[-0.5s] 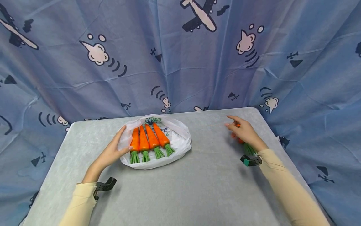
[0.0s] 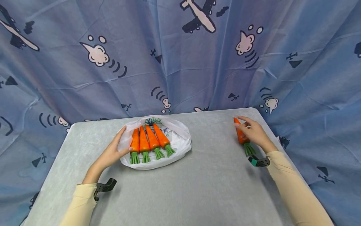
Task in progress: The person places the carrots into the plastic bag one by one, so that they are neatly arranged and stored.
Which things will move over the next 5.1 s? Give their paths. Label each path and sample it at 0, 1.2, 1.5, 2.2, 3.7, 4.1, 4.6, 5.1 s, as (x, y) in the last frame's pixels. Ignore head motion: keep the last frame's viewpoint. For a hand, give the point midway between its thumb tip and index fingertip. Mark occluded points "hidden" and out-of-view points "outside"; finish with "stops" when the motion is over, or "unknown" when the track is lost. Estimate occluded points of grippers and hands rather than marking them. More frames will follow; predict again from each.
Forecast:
orange toy carrot with green top: (242, 136) (242, 136) (241, 134) (237, 134) (213, 131) (209, 133) (201, 134) (192, 135)
right hand: (242, 120) (248, 130) (247, 131) (243, 130) (218, 128) (213, 129) (204, 131) (195, 133)

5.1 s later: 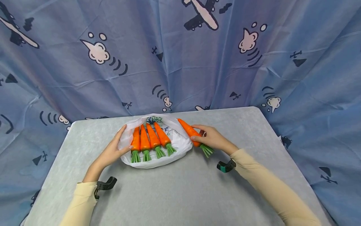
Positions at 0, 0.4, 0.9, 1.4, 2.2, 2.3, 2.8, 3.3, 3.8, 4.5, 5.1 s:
orange toy carrot with green top: (193, 135) (188, 134) (181, 134) (174, 132) (169, 129) (168, 129) (168, 129) (170, 131) stops
right hand: (196, 132) (191, 132) (185, 131) (177, 130) (172, 126) (172, 125) (172, 125) (175, 127) (175, 128) (176, 131) (177, 130)

